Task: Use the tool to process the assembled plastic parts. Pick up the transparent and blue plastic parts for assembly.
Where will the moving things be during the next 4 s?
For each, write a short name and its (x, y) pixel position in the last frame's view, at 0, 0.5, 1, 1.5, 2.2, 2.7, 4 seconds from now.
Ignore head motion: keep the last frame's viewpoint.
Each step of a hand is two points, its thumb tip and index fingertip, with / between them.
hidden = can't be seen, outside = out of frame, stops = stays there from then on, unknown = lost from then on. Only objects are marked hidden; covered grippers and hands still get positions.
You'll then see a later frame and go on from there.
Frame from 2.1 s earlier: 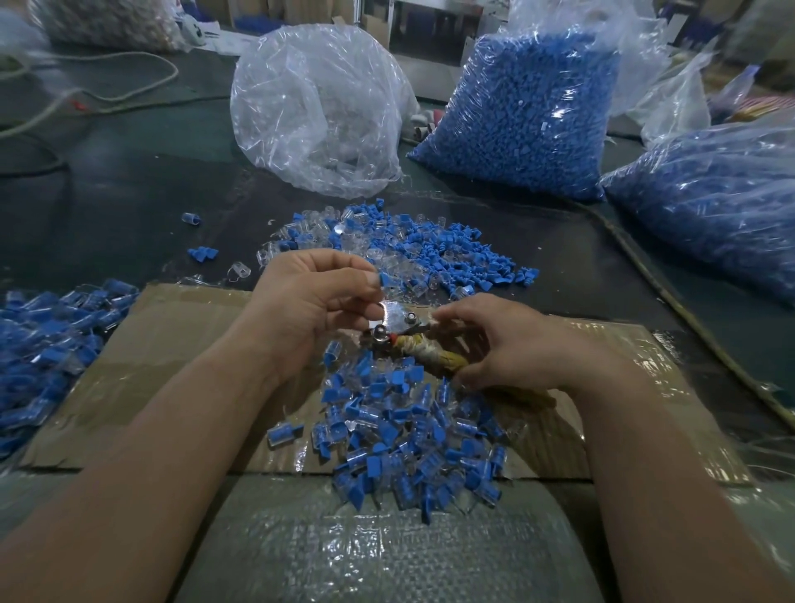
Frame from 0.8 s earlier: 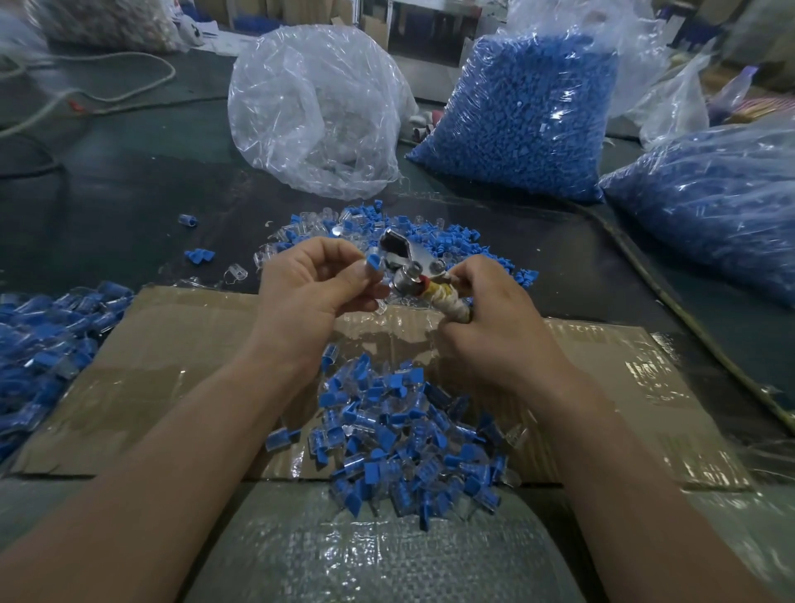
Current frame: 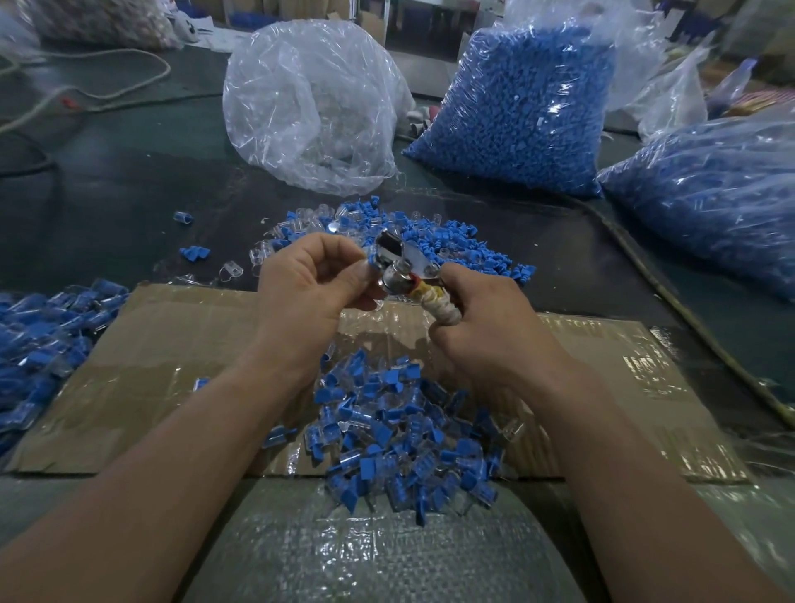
cutting pliers with taped handles: (430, 291) (426, 295) (437, 313) (426, 338) (434, 348) stops
assembled blue and clear plastic part: (371, 262) (370, 263) (386, 314) hidden hidden hidden hidden
small clear plastic shell: hidden hidden hidden hidden (365, 281) (367, 272) (385, 285)
small blue plastic insert: hidden hidden hidden hidden hidden (461, 299) (401, 284)
left hand: (375, 268)/(374, 261) (372, 270)/(371, 261) (376, 326)/(379, 313) (344, 274)/(360, 265) (358, 292)/(366, 263) (361, 274)/(369, 253) (389, 296)/(378, 281)
right hand: (430, 323)/(441, 316) (424, 326)/(436, 315) (412, 348)/(439, 311) (417, 375)/(413, 309) (488, 269)/(477, 271) (465, 291)/(454, 290) (402, 282)/(399, 272)

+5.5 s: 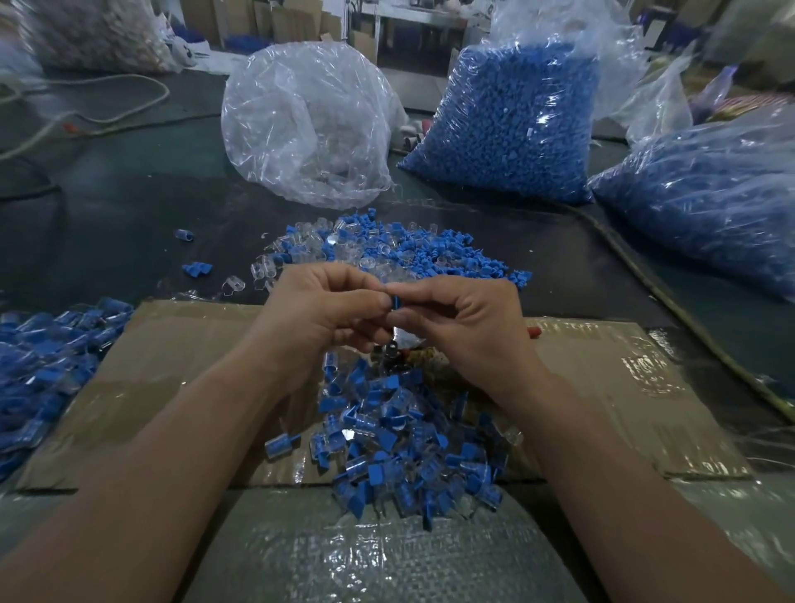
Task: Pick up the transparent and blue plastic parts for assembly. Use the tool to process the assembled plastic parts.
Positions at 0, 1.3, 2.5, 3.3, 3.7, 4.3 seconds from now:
cutting pliers with taped handles: (417, 351) (417, 351) (446, 282) (428, 292) stops
small clear plastic shell: (389, 302) (387, 301) (365, 272) (365, 268) (365, 267) (350, 258)
small blue plastic insert: (395, 302) (391, 299) (365, 267) (364, 263) (363, 262) (347, 253)
left hand: (391, 312)/(391, 305) (387, 308)/(384, 304) (365, 278)/(364, 269) (367, 271)/(365, 264) (367, 270)/(365, 265) (346, 262)/(347, 256)
right hand: (389, 316)/(388, 266) (419, 319)/(419, 277) (464, 310)/(457, 282) (428, 327)/(434, 303) (436, 327)/(425, 299) (445, 319)/(437, 296)

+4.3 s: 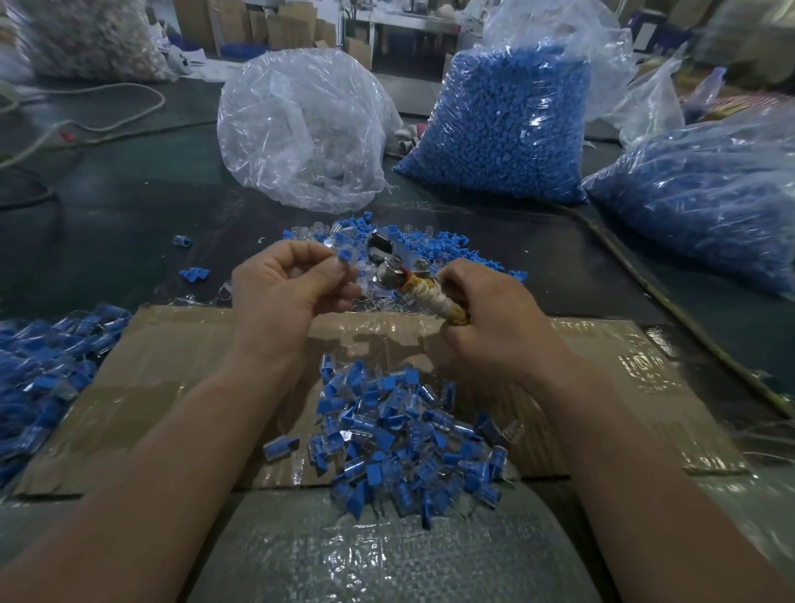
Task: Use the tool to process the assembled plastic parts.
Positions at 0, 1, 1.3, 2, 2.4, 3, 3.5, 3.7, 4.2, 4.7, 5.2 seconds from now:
cutting pliers with taped handles: (425, 288) (424, 345) (421, 345) (427, 352) stops
small clear plastic shell: hidden hidden hidden hidden hidden (358, 297) (344, 299) (341, 283) (361, 279) (383, 300) (386, 302)
small blue plastic insert: hidden hidden hidden hidden (464, 301) (468, 297) (465, 292) (450, 287) (413, 289) (393, 294) (394, 296)
left hand: (342, 264)/(342, 259) (331, 279)/(339, 266) (368, 300)/(378, 270) (365, 292)/(374, 277) (353, 284)/(365, 286) (346, 301)/(360, 284) (343, 304)/(345, 269) (342, 282)/(337, 270) (353, 266)/(361, 273) (383, 319)/(393, 281) (391, 326)/(398, 290)
right hand: (441, 320)/(433, 298) (409, 384)/(414, 319) (407, 371)/(411, 320) (474, 289)/(465, 274) (467, 295)/(464, 291) (473, 290)/(470, 290) (463, 286)/(459, 285) (450, 282)/(446, 277) (414, 287)/(410, 277) (396, 294)/(396, 296) (387, 298)/(399, 307)

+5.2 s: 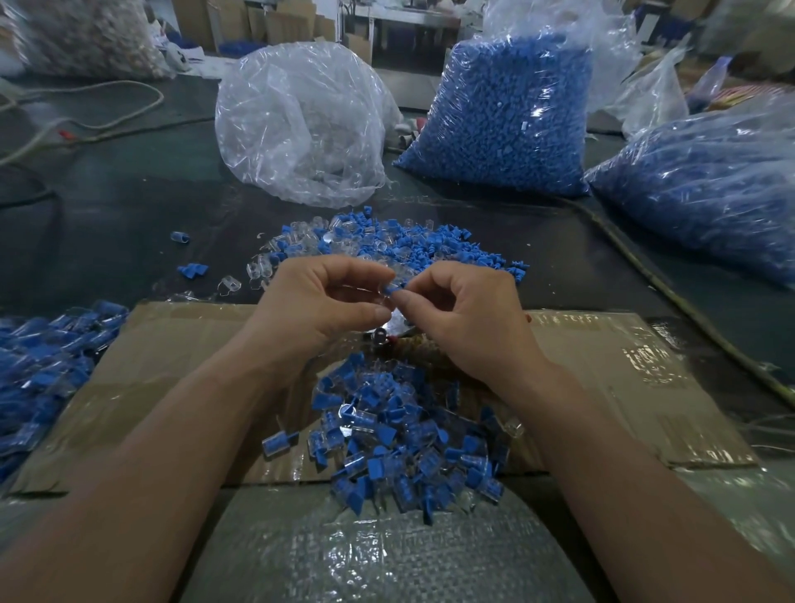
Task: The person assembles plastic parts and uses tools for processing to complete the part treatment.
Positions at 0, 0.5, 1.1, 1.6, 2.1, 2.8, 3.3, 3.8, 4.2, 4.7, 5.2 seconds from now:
cutting pliers with taped handles: (410, 338) (410, 338) (410, 338) (410, 338) (410, 338) (410, 338) (437, 293) (413, 280) (414, 284) (433, 291) (435, 343)
small clear plastic shell: (385, 295) (380, 297) (388, 289) (390, 295) (393, 297) (372, 288) (350, 264) (350, 257) (353, 260) (332, 257) (387, 368)
small blue plastic insert: (393, 288) (386, 293) (396, 288) (396, 295) (399, 297) (374, 286) (350, 259) (349, 252) (352, 255) (332, 253) (389, 372)
left hand: (390, 320)/(397, 282) (385, 306)/(394, 292) (386, 312)/(386, 291) (384, 304)/(390, 302) (386, 302)/(398, 297) (368, 291)/(370, 290) (352, 271)/(349, 265) (352, 261)/(350, 254) (350, 264)/(352, 256) (328, 261)/(330, 253) (378, 376)/(388, 364)
right hand: (385, 291)/(398, 300) (372, 303)/(386, 303) (391, 295)/(388, 264) (397, 302)/(386, 273) (404, 301)/(392, 274) (442, 380)/(432, 302) (467, 321)/(464, 317) (435, 317)/(432, 290) (433, 324)/(430, 305) (455, 327)/(454, 306) (430, 386)/(438, 322)

